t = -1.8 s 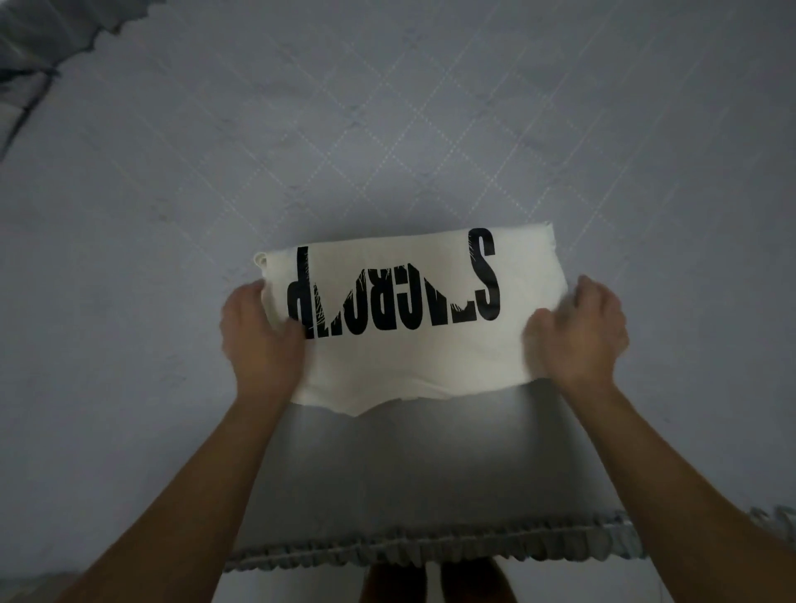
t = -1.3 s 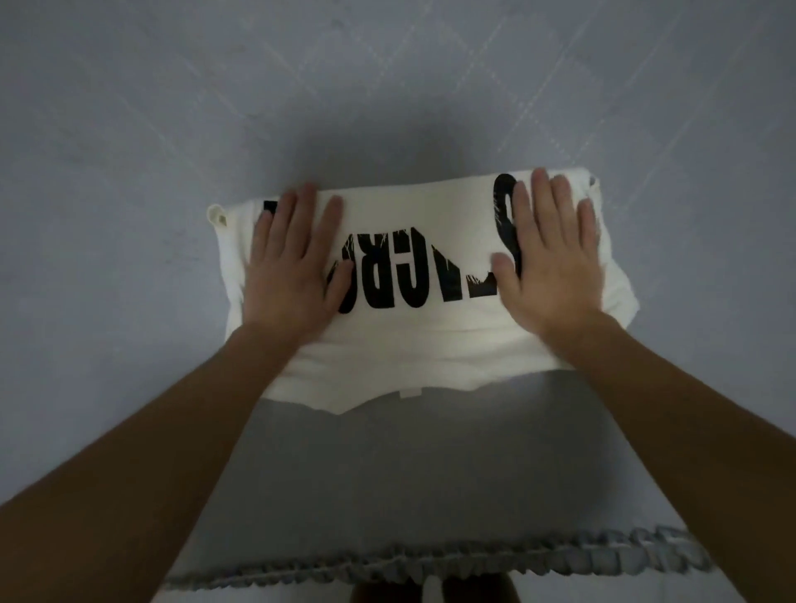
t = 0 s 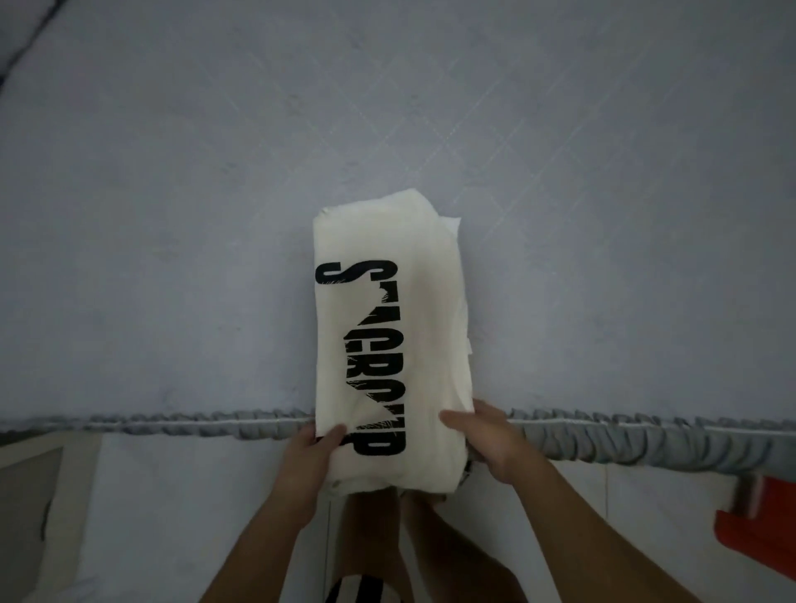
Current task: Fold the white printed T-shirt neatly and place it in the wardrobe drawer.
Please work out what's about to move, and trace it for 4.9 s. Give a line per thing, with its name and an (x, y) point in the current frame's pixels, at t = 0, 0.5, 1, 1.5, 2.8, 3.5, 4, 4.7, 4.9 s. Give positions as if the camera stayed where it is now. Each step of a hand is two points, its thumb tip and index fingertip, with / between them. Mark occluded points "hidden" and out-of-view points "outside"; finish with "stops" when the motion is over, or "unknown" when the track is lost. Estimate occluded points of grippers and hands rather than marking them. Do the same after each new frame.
white printed T-shirt: (392, 346) (397, 323) (390, 295) (393, 298) (146, 466) hidden hidden hidden hidden
left hand: (343, 432)/(342, 424) (298, 333)/(331, 352) (330, 279)/(328, 279) (375, 282)/(368, 250) outside/(21, 467) unknown
right hand: (436, 420)/(437, 411) (478, 326)/(468, 334) (460, 301)/(465, 296) (393, 298)/(406, 255) (331, 267)/(316, 314) unknown

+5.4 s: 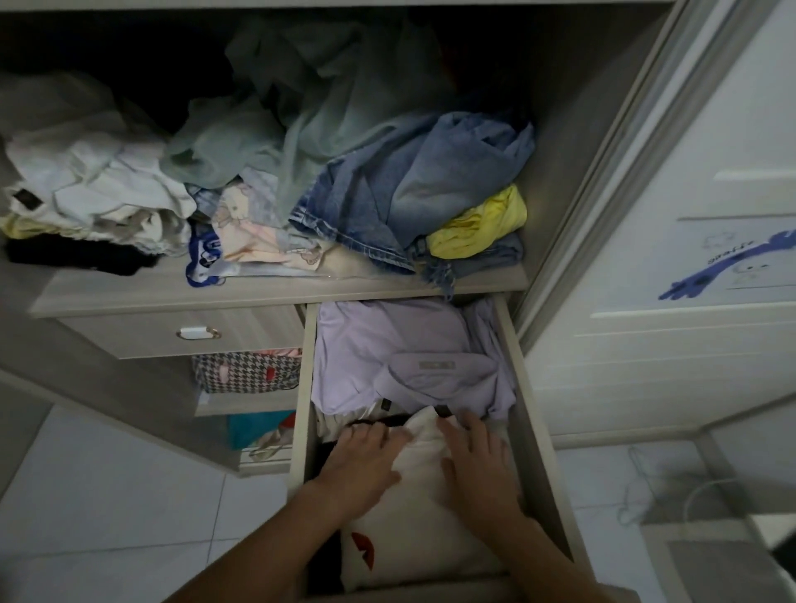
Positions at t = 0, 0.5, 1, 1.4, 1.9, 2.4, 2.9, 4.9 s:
white printed T-shirt: (423, 504) (420, 495) (420, 482) (423, 479) (423, 483) (426, 502) stops
wooden wardrobe drawer: (429, 458) (429, 458) (429, 458) (427, 450) (418, 445) (421, 456) stops
left hand: (399, 467)/(408, 424) (416, 476)/(409, 431) (411, 455)/(407, 410) (419, 583)/(416, 563) (411, 524)/(388, 505) (403, 517)/(384, 539) (410, 425)/(400, 379) (366, 384)/(350, 360)
right hand: (443, 456)/(442, 414) (434, 481)/(426, 432) (457, 479)/(459, 440) outside/(498, 580) (466, 482)/(459, 441) (399, 401)/(408, 356) (429, 411)/(424, 378) (463, 332)/(469, 333)

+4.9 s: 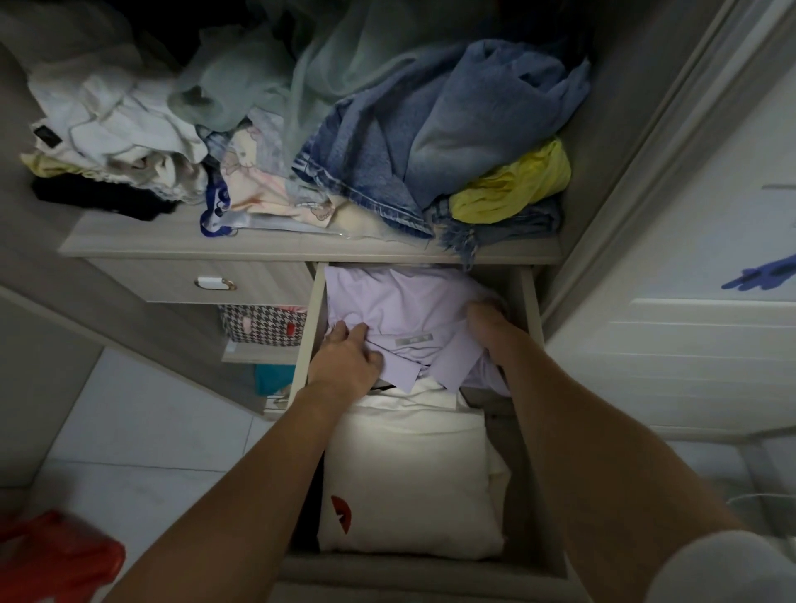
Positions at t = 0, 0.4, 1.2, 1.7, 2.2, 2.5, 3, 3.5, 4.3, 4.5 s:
white printed T-shirt: (410, 475) (410, 475) (410, 475) (410, 475) (410, 475) (410, 475) (409, 492) (424, 506) (455, 505) (453, 507)
lavender collared shirt: (410, 326) (410, 333) (413, 366) (421, 353) (420, 342) (415, 343) (418, 351) stops
black garment: (311, 510) (311, 510) (311, 510) (311, 510) (311, 510) (311, 510) (323, 501) (333, 494) (359, 526) (358, 512)
left hand: (371, 351)/(359, 324) (371, 362)/(359, 335) (397, 315)/(394, 298) (383, 284)/(387, 271) (385, 341)/(374, 309) (379, 351)/(373, 315) (358, 494)/(328, 451) (378, 512)/(368, 460) (382, 478)/(382, 469) (350, 415)/(354, 379)
right hand: (482, 307)/(490, 308) (471, 296)/(469, 299) (426, 321)/(432, 322) (458, 310)/(481, 279) (460, 355)/(484, 320) (469, 404)/(487, 359) (456, 497)/(492, 469) (460, 512)/(504, 482) (412, 474)/(418, 415) (395, 433)/(387, 381)

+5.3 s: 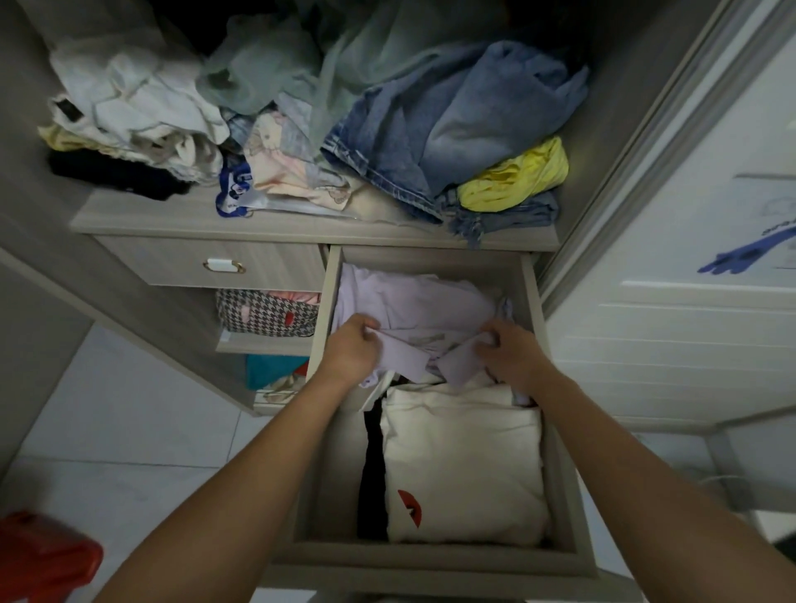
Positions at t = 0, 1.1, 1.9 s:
lavender collared shirt: (423, 323) (437, 355) (437, 355)
wooden wardrobe drawer: (435, 416) (434, 423) (434, 338)
left hand: (364, 332)/(378, 327) outside/(416, 570) (377, 401)/(399, 374)
right hand: (483, 344)/(483, 343) (486, 592)/(482, 555) (471, 461)/(500, 392)

